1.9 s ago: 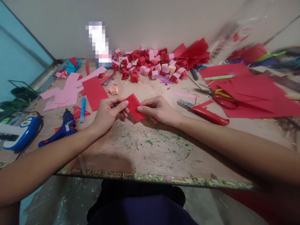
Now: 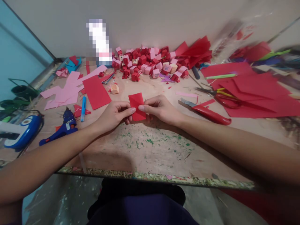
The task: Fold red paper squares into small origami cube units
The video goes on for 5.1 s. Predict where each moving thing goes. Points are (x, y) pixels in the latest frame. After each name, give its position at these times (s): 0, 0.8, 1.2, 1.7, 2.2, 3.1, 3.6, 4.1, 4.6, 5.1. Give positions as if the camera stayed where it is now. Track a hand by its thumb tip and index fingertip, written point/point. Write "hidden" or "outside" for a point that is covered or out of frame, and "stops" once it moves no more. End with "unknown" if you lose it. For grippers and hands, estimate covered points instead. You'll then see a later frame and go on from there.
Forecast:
small folded red paper: (137, 107) (138, 109) (138, 110) (140, 112) (140, 113) (140, 113) (137, 106) (133, 102) (135, 108) (135, 110)
left hand: (140, 109)/(133, 118) (138, 111)/(133, 120) (137, 112)/(134, 120) (138, 115)/(132, 123) (139, 116)/(132, 124) (138, 116)/(131, 124) (136, 109)/(131, 118) (132, 106)/(129, 115) (140, 115)/(132, 118) (140, 118)/(130, 120)
right hand: (136, 108)/(148, 117) (136, 107)/(144, 118) (136, 107)/(144, 118) (136, 107)/(144, 118) (137, 103)/(150, 118) (139, 100)/(145, 118) (135, 114)/(142, 125) (136, 114)/(146, 122) (135, 112)/(133, 111) (136, 116)/(131, 112)

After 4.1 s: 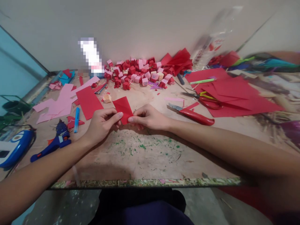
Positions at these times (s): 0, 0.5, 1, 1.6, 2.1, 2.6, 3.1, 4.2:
small folded red paper: (123, 110) (126, 115) (126, 117) (129, 117) (128, 114) (119, 106) (119, 106) (126, 112)
left hand: (123, 113)/(120, 123) (130, 122)/(124, 125) (131, 125)/(121, 128) (131, 123)/(126, 121) (128, 115)/(126, 111) (118, 106)/(118, 101) (120, 107)/(119, 103) (126, 116)/(125, 113)
right hand: (126, 122)/(137, 128) (126, 119)/(124, 118) (126, 123)/(122, 119) (130, 117)/(127, 120) (131, 114)/(129, 116) (131, 112)/(125, 108) (128, 112)/(123, 107) (126, 112)/(131, 119)

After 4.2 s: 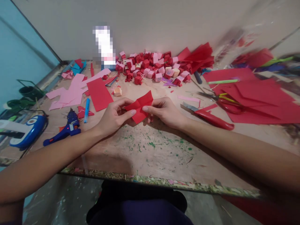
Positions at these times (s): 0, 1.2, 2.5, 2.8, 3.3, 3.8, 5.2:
small folded red paper: (139, 108) (135, 111) (136, 113) (134, 111) (132, 107) (134, 111) (133, 105)
left hand: (139, 111)/(137, 109) (138, 114)/(131, 119) (138, 116)/(134, 122) (138, 112)/(131, 118) (136, 109)/(130, 116) (138, 112)/(128, 119) (136, 108)/(133, 109)
right hand: (139, 108)/(143, 115) (139, 115)/(146, 121) (140, 109)/(148, 120) (139, 111)/(147, 121) (138, 114)/(142, 122) (139, 116)/(144, 122) (141, 110)/(147, 118)

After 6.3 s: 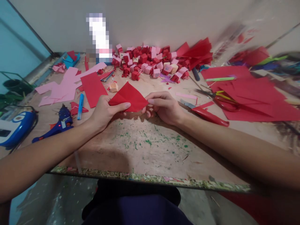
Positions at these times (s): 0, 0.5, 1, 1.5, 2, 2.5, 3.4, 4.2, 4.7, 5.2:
small folded red paper: (128, 97) (128, 98) (130, 101) (132, 106) (132, 106) (129, 103) (129, 104) (134, 116) (133, 114) (133, 112)
left hand: (133, 104)/(128, 105) (132, 104)/(128, 106) (135, 109)/(129, 114) (138, 115)/(128, 119) (138, 112)/(127, 119) (135, 109)/(126, 116) (135, 110)/(126, 117) (139, 121)/(135, 125) (138, 119)/(130, 124) (137, 118)/(130, 123)
right hand: (146, 102)/(144, 105) (144, 103)/(141, 104) (137, 109)/(140, 112) (135, 109)/(140, 116) (134, 110)/(142, 117) (135, 111)/(140, 116) (134, 112)/(139, 119) (133, 117)/(139, 124) (134, 112)/(143, 123) (135, 112)/(148, 122)

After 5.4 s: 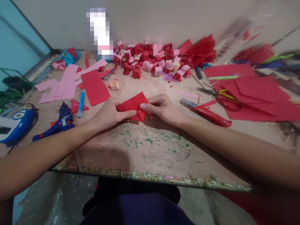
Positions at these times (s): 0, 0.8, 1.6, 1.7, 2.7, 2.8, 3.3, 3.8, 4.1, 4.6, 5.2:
small folded red paper: (135, 106) (139, 95) (135, 89) (134, 89) (136, 90) (135, 90) (135, 93) (136, 93) (138, 95) (134, 91) (136, 94)
left hand: (138, 113)/(131, 118) (136, 105)/(132, 110) (131, 96)/(126, 101) (130, 96)/(126, 101) (134, 100)/(130, 105) (134, 101)/(130, 105) (135, 102)/(131, 106) (135, 102)/(132, 106) (137, 104)/(132, 109) (132, 99)/(129, 104) (134, 101)/(131, 105)
right hand: (137, 107)/(150, 117) (137, 107)/(144, 115) (151, 91)/(147, 102) (150, 91)/(147, 102) (150, 92)/(139, 87) (150, 91)/(139, 87) (146, 93)/(138, 86) (142, 95)/(137, 93) (140, 96)/(139, 103) (149, 91)/(144, 100) (146, 92)/(141, 101)

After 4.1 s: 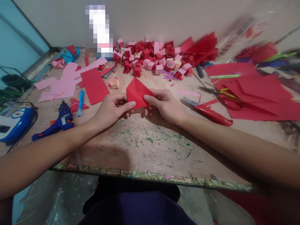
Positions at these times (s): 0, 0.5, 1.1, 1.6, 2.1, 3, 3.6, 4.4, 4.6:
small folded red paper: (138, 94) (135, 89) (137, 93) (139, 97) (138, 100) (137, 101) (138, 103) (136, 99) (136, 99)
left hand: (138, 103)/(133, 108) (133, 98)/(130, 103) (135, 100)/(132, 104) (141, 106)/(134, 110) (146, 112)/(137, 114) (141, 110)/(136, 114) (138, 111)/(136, 114) (139, 109)/(137, 113) (138, 108)/(136, 113)
right hand: (141, 95)/(139, 102) (150, 90)/(145, 98) (147, 90)/(142, 100) (140, 103)/(142, 110) (135, 113)/(142, 115) (137, 115)/(137, 114) (136, 122)/(136, 116) (138, 106)/(148, 114) (138, 106)/(149, 115)

